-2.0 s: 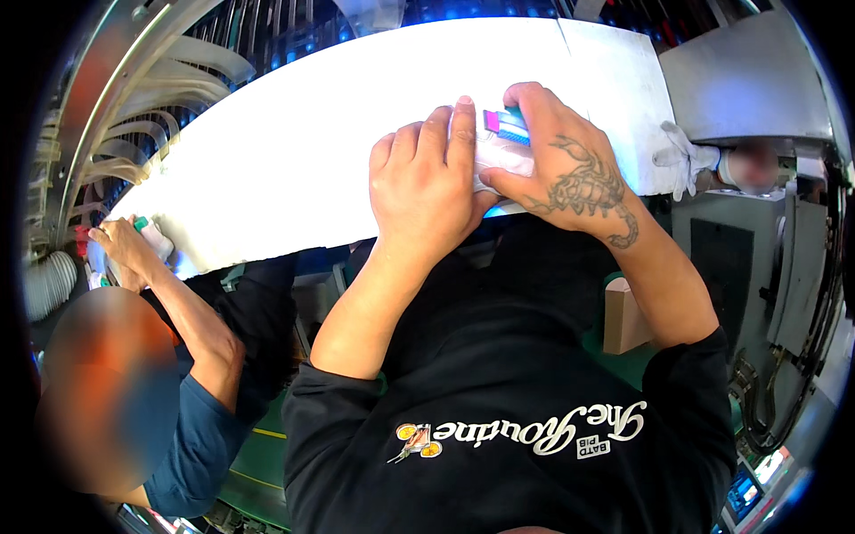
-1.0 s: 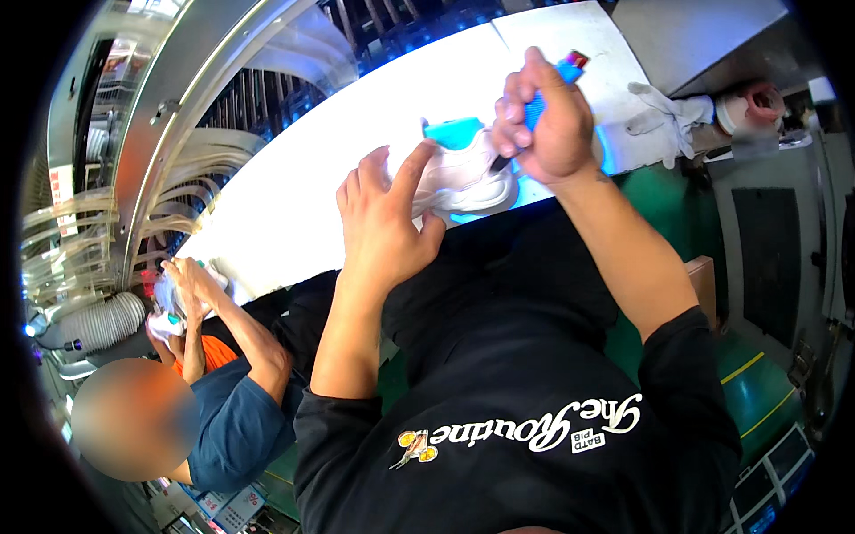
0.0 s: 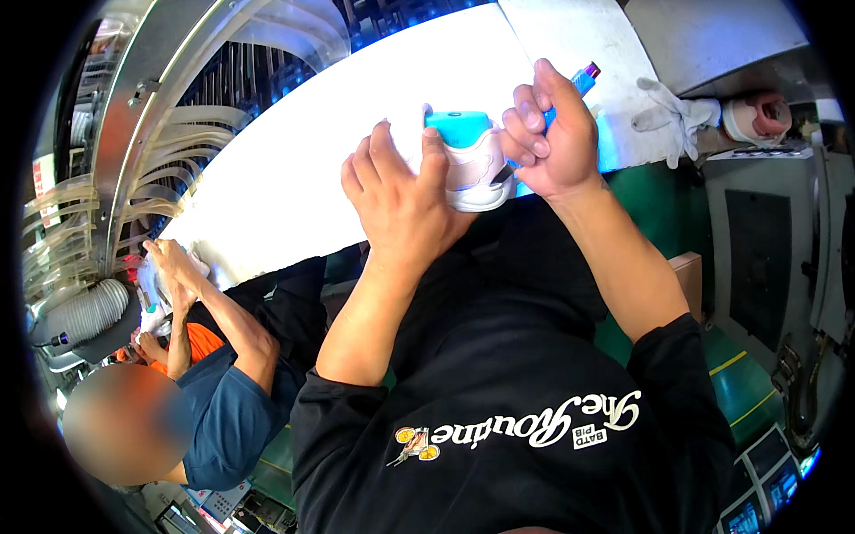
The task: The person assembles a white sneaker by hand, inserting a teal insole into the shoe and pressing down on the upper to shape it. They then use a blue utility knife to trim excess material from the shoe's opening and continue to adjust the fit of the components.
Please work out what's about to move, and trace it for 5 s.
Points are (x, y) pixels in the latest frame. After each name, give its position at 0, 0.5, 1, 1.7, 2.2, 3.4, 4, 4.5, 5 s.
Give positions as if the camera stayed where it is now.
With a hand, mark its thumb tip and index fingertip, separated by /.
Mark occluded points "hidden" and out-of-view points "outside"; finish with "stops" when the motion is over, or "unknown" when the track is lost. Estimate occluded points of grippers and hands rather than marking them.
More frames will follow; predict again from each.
white sneaker with teal insert: (461, 163) (461, 124) (463, 158) (464, 162) (462, 164) (419, 190) (462, 152) (452, 175) (399, 216)
blue utility knife: (548, 120) (487, 205) (547, 106) (540, 168) (550, 153) (551, 115) stops
left hand: (473, 183)/(433, 122) (451, 154)/(421, 105) (472, 184)/(439, 130) (489, 184)/(445, 129) (487, 196)/(452, 154) (463, 234)/(400, 175) (470, 187)/(454, 148) (485, 213)/(435, 163) (449, 283)/(346, 160)
right hand: (550, 59)/(547, 99) (479, 175)/(487, 203) (544, 50)/(545, 89) (540, 114)/(544, 155) (560, 96)/(570, 137) (430, 240)/(405, 120) (452, 201)/(491, 118) (476, 208)/(464, 139) (428, 245)/(403, 117)

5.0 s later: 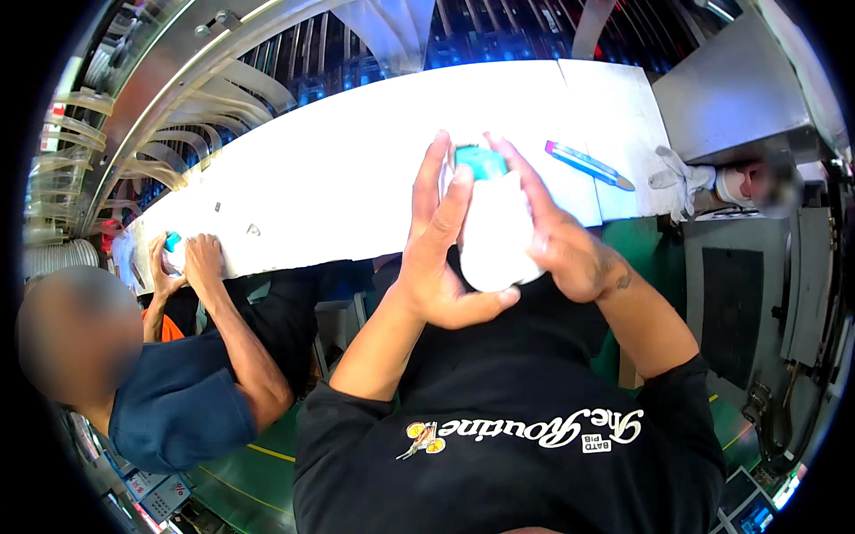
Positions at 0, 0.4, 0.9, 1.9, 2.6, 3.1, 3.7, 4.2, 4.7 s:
white sneaker with teal insert: (492, 220) (442, 213) (417, 189) (353, 225) (336, 218) (395, 176) (459, 190) (462, 183) (500, 188)
left hand: (513, 291)/(466, 156) (429, 261)/(422, 132) (386, 211)/(403, 115) (365, 269)/(330, 194) (366, 248)/(313, 207) (410, 239)/(347, 153) (479, 256)/(427, 140) (457, 228)/(437, 129) (504, 241)/(465, 144)
right hand: (525, 247)/(500, 136) (460, 268)/(440, 134) (429, 247)/(420, 122) (375, 270)/(390, 141) (357, 262)/(377, 147) (418, 231)/(421, 116) (474, 248)/(475, 126) (479, 235)/(465, 126) (537, 227)/(509, 122)

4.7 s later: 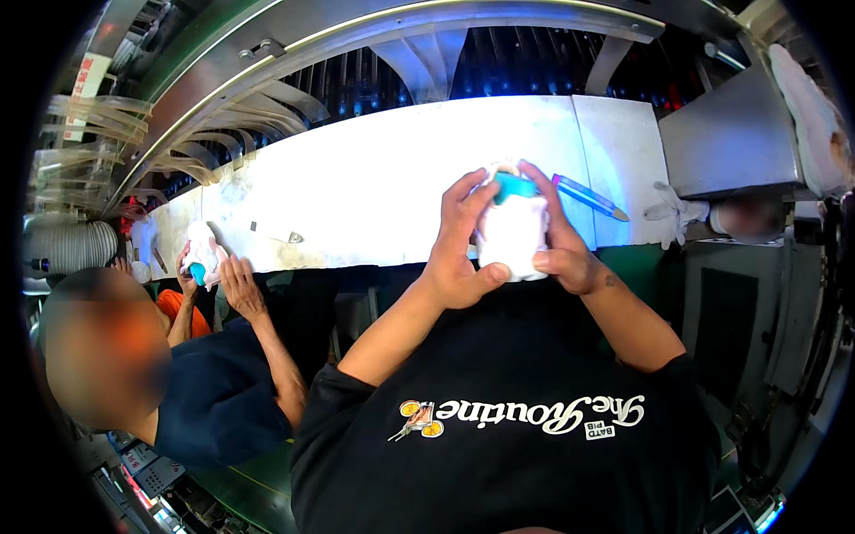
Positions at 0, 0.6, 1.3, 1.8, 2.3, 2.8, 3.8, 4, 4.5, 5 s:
white sneaker with teal insert: (512, 224) (527, 262) (484, 247) (505, 260) (507, 252) (462, 216) (478, 221) (476, 222) (475, 211) (480, 218)
left hand: (511, 267)/(487, 183) (492, 279)/(458, 191) (450, 224)/(384, 174) (472, 240)/(408, 196) (462, 227)/(404, 181) (417, 142)/(434, 157) (425, 143)/(443, 163) (427, 147)/(444, 167) (422, 139)/(439, 154) (427, 142)/(445, 161)
right hand: (537, 260)/(525, 166) (566, 321)/(558, 239) (510, 321)/(527, 232) (528, 336)/(547, 238) (526, 327)/(548, 237) (505, 267)/(492, 211) (512, 225)/(505, 206) (506, 227)/(500, 205) (498, 198)/(489, 199) (497, 199)/(494, 206)

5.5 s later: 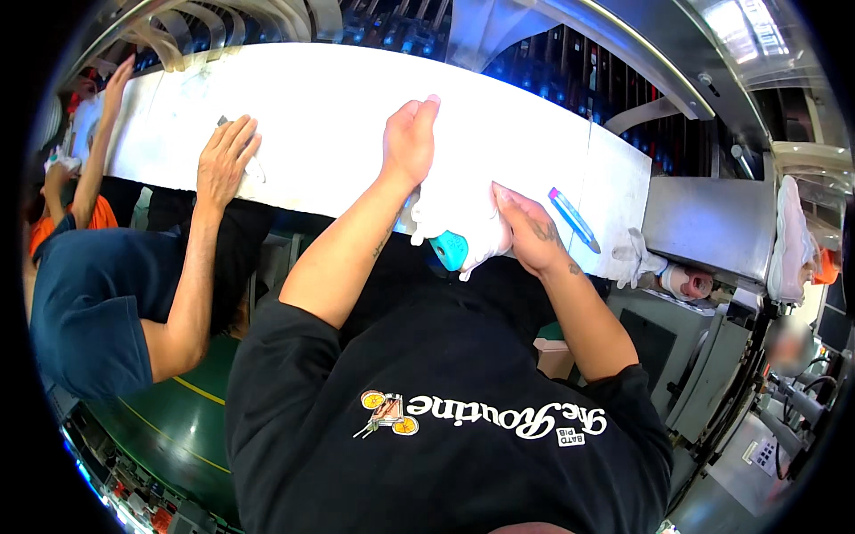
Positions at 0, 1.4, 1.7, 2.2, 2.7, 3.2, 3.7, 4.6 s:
white sneaker with teal insert: (461, 194) (458, 201) (459, 203) (460, 198) (465, 201) (465, 199) (463, 211) (495, 279)
left hand: (433, 100)/(441, 122) (429, 99)/(439, 120) (433, 101)/(438, 126) (432, 104)/(442, 125) (439, 101)/(445, 128) (432, 100)/(440, 129) (412, 125)/(430, 129) (479, 229)/(462, 176)
right hand: (498, 192)/(480, 185) (499, 231)/(490, 206) (495, 231)/(495, 222) (496, 215)/(498, 203) (484, 144)/(472, 140) (483, 154)/(479, 150) (464, 283)/(500, 217) (490, 342)/(539, 263)

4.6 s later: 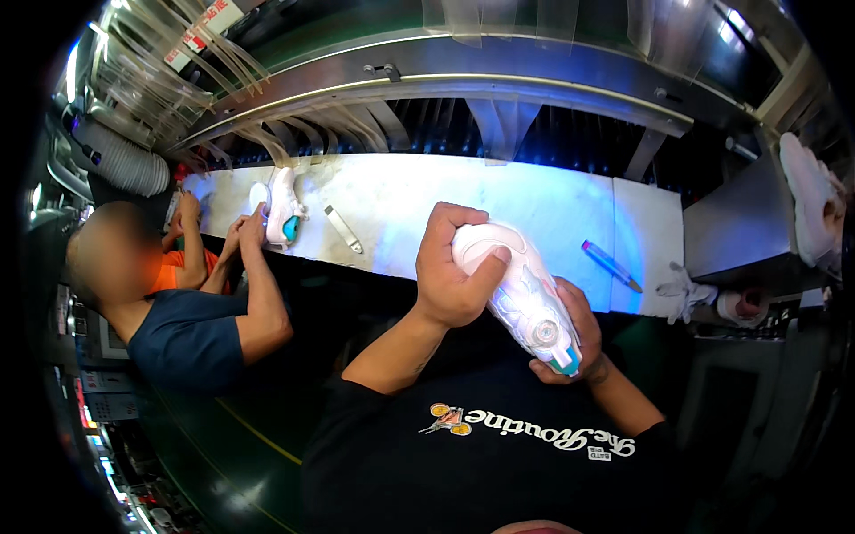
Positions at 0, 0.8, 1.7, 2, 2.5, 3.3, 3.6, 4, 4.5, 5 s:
white sneaker with teal insert: (521, 296) (621, 170) (503, 259) (493, 274) (493, 276) (498, 278) (501, 265) (512, 259) (588, 232) hidden
left hand: (499, 255)/(482, 221) (450, 242)/(433, 227) (466, 262)/(459, 223) (484, 275)/(473, 240) (473, 267)/(467, 243) (485, 272)/(478, 237) (490, 271)/(488, 234) (499, 270)/(495, 230) (497, 267)/(488, 233) (496, 269)/(485, 252)
right hand: (532, 362)/(559, 285) (665, 247)/(629, 198) (517, 305)/(522, 281) (515, 329)/(509, 310) (521, 328)/(530, 294) (532, 294)/(532, 289) (539, 309)/(533, 291) (524, 324)/(542, 279) (626, 253)/(612, 241) unknown

